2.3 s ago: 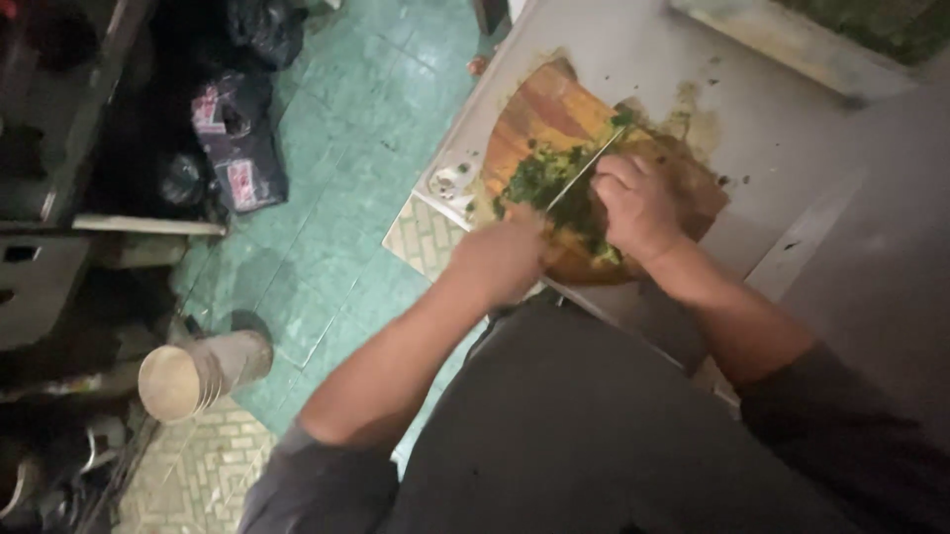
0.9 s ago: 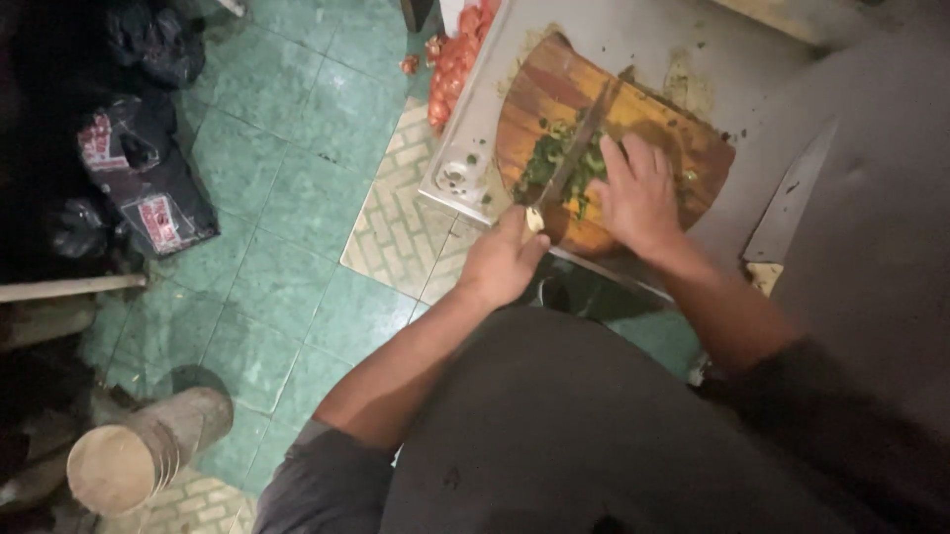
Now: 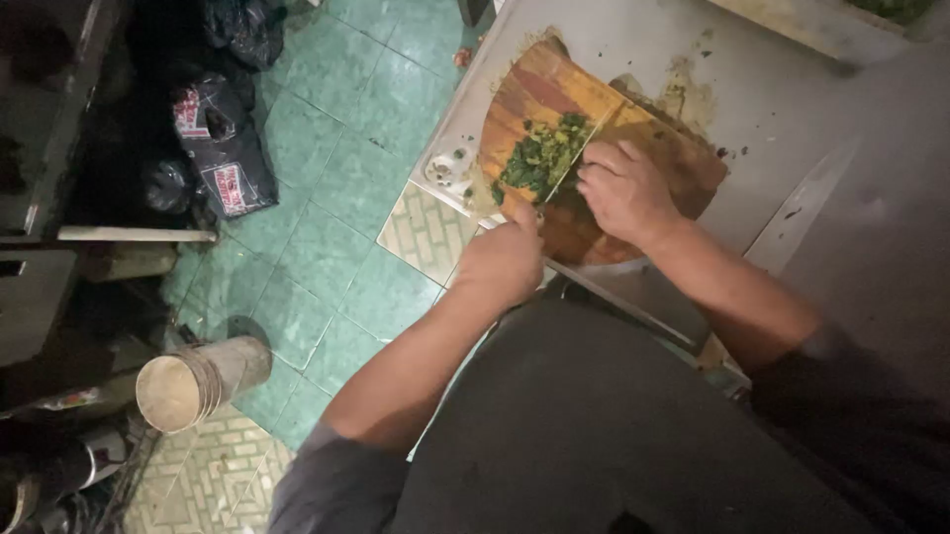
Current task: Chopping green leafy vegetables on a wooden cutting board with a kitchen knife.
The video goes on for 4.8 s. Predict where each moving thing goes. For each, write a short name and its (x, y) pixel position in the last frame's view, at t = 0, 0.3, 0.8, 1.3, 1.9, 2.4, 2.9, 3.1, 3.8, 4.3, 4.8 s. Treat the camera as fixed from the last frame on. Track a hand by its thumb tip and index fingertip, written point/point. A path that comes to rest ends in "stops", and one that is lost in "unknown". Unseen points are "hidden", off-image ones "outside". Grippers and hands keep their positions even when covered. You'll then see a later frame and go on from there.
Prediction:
kitchen knife with cream handle: (563, 179) (567, 184) (571, 161) (580, 164) (580, 178) (579, 197) (557, 179) (581, 184) (591, 184) (602, 188) (579, 185)
pile of chopped leafy greens: (551, 163) (557, 167) (553, 164) (556, 157) (560, 170) (562, 169) (565, 174) (564, 173) (568, 166) (570, 158) (560, 167)
left hand: (534, 237)/(517, 209) (532, 232)/(521, 212) (545, 215)/(530, 203) (560, 222)/(539, 211) (546, 236)/(530, 217) (556, 252)/(537, 237) (546, 234)/(525, 209) (565, 238)/(544, 222) (560, 245)/(550, 226) (565, 249)/(553, 233) (562, 242)/(536, 228)
right hand: (582, 191)/(581, 178) (588, 191)/(589, 176) (593, 194)/(599, 180) (600, 190)/(603, 182) (613, 190)/(612, 183) (603, 203)/(611, 196) (620, 182)/(624, 166) (616, 200)/(618, 190) (619, 204)/(619, 197) (614, 222)/(616, 206) (600, 203)/(613, 168)

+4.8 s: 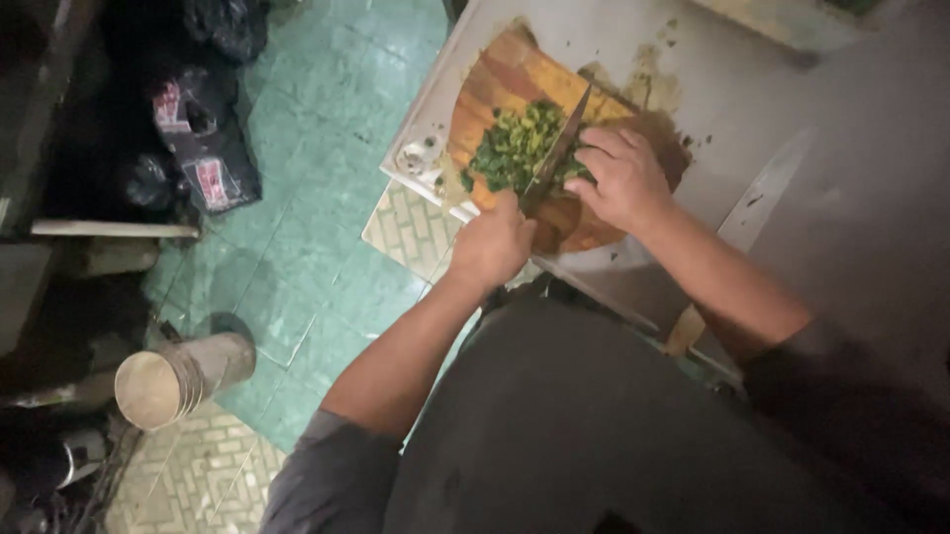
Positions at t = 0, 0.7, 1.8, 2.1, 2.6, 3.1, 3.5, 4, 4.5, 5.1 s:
kitchen knife with cream handle: (548, 168) (559, 179) (574, 193) (578, 196) (589, 175) (612, 195) (623, 191) (539, 210) (531, 188) (524, 130)
pile of chopped leafy greens: (528, 150) (525, 148) (537, 149) (536, 154) (534, 146) (542, 152) (542, 152) (526, 148) (556, 153) (551, 151)
left hand: (531, 225)/(506, 212) (532, 233)/(526, 217) (542, 237)/(536, 219) (554, 227)/(542, 221) (551, 234)/(547, 224) (563, 238)/(560, 227) (578, 238)/(572, 220) (479, 250)/(497, 229) (484, 191)/(473, 173) (464, 169)/(467, 154)
right hand: (569, 186)/(580, 150) (579, 186)/(581, 181) (600, 193)/(595, 184) (605, 201)/(602, 193) (615, 203)/(613, 201) (677, 163)/(684, 161) (689, 163)/(698, 158) (581, 200)/(576, 191) (637, 172)/(656, 138) (579, 149)/(622, 121)

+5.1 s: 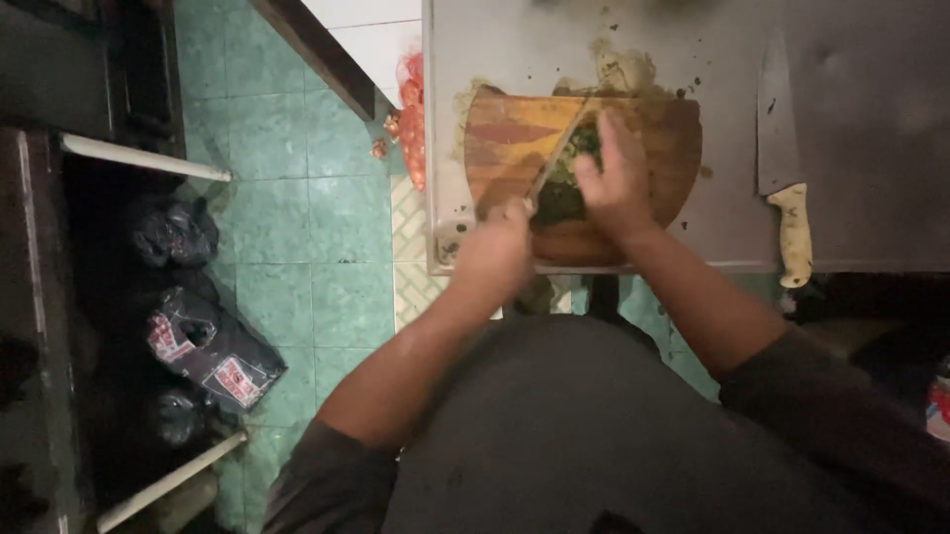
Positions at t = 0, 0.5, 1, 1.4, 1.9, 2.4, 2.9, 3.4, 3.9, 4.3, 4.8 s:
kitchen knife with cream handle: (548, 168) (528, 199) (490, 190) (533, 183) (540, 194) (486, 196) (516, 178) (518, 190) (544, 160) (553, 155) (548, 160)
pile of chopped leafy greens: (572, 171) (554, 169) (556, 175) (583, 167) (559, 164) (549, 168) (548, 177) (537, 189) (550, 162) (556, 164) (543, 162)
left hand: (513, 230)/(507, 216) (485, 225)/(475, 211) (504, 264)/(490, 246) (527, 253)/(513, 225) (487, 208)/(485, 199) (493, 264)/(462, 227) (525, 237)/(499, 228) (544, 231)/(515, 222) (541, 212)/(533, 213) (550, 203)/(538, 205) (554, 207)/(540, 203)
right hand: (596, 155)/(620, 111) (575, 172)/(555, 150) (590, 153)/(592, 116) (617, 127)/(626, 74) (563, 167)/(574, 129) (543, 203)/(534, 148) (548, 181)/(541, 167) (551, 179)/(544, 159) (565, 153)/(562, 139) (571, 157)/(563, 137) (572, 155)/(567, 134)

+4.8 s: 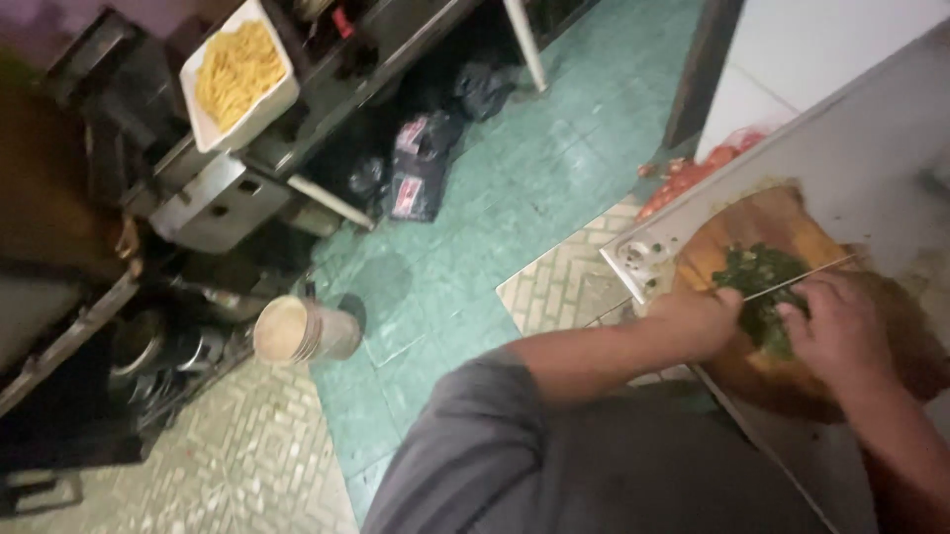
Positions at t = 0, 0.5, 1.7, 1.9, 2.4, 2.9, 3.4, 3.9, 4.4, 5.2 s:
kitchen knife with cream handle: (775, 289) (772, 288) (748, 286) (751, 287) (795, 299) (796, 311) (787, 334) (809, 324) (820, 343) (825, 367)
pile of chopped leafy greens: (764, 294) (764, 286) (731, 275) (734, 277) (767, 293) (771, 291) (766, 300) (772, 293) (771, 302) (773, 310)
left hand: (736, 319)/(729, 308) (719, 330)/(713, 308) (703, 322)/(685, 294) (693, 326)/(689, 299) (731, 329)/(722, 307) (732, 331)/(728, 318) (740, 348)/(728, 332) (734, 353)/(732, 338) (742, 360)/(740, 347) (755, 383)/(743, 371)
right hand: (795, 311)/(811, 295) (774, 323)/(803, 295) (777, 321)/(791, 310) (785, 326)/(796, 316) (779, 357)/(814, 321) (796, 344)/(813, 332) (810, 354)/(814, 342) (816, 361)/(825, 350) (832, 373)/(836, 365) (859, 417)/(868, 416)

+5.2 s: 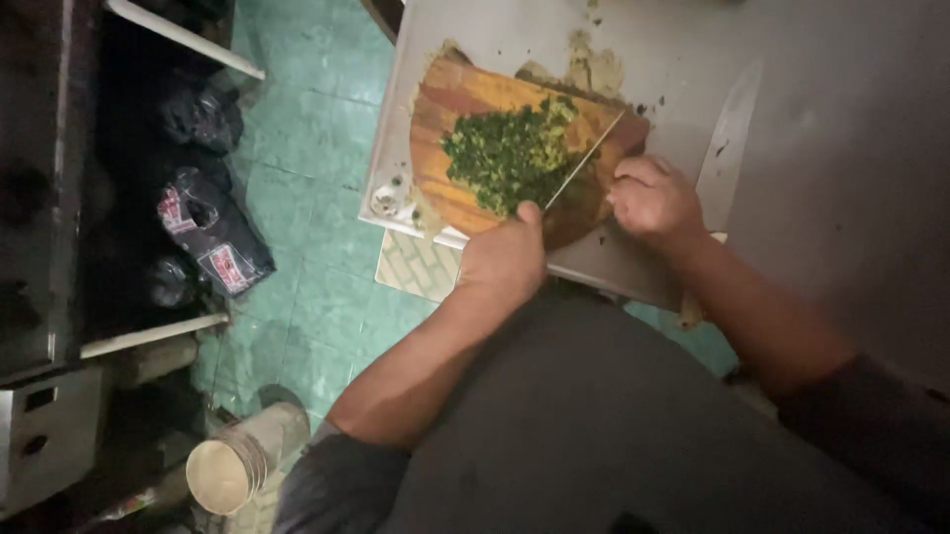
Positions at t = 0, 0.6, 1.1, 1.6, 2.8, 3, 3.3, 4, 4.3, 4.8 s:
kitchen knife with cream handle: (567, 182) (557, 172) (525, 171) (507, 152) (576, 191) (572, 198) (530, 206) (480, 150) (475, 138) (453, 98)
pile of chopped leafy greens: (511, 156) (511, 156) (511, 156) (511, 156) (511, 156) (511, 156) (511, 156) (511, 156) (511, 156) (532, 169)
left hand: (534, 237)/(523, 233) (519, 227)/(513, 220) (498, 225)/(478, 210) (498, 226)/(477, 199) (534, 238)/(521, 235) (527, 247)/(514, 240) (463, 226)/(465, 215) (418, 147)/(424, 134) (419, 140)/(421, 121) (414, 153)/(416, 135)
right hand: (613, 201)/(616, 196) (613, 199)/(619, 195) (606, 174)/(611, 157) (579, 160)/(585, 107) (681, 151)/(713, 91) (684, 172)/(728, 110) (562, 236)/(579, 176) (497, 187)/(554, 121) (489, 179)/(547, 111) (612, 182)/(664, 176)

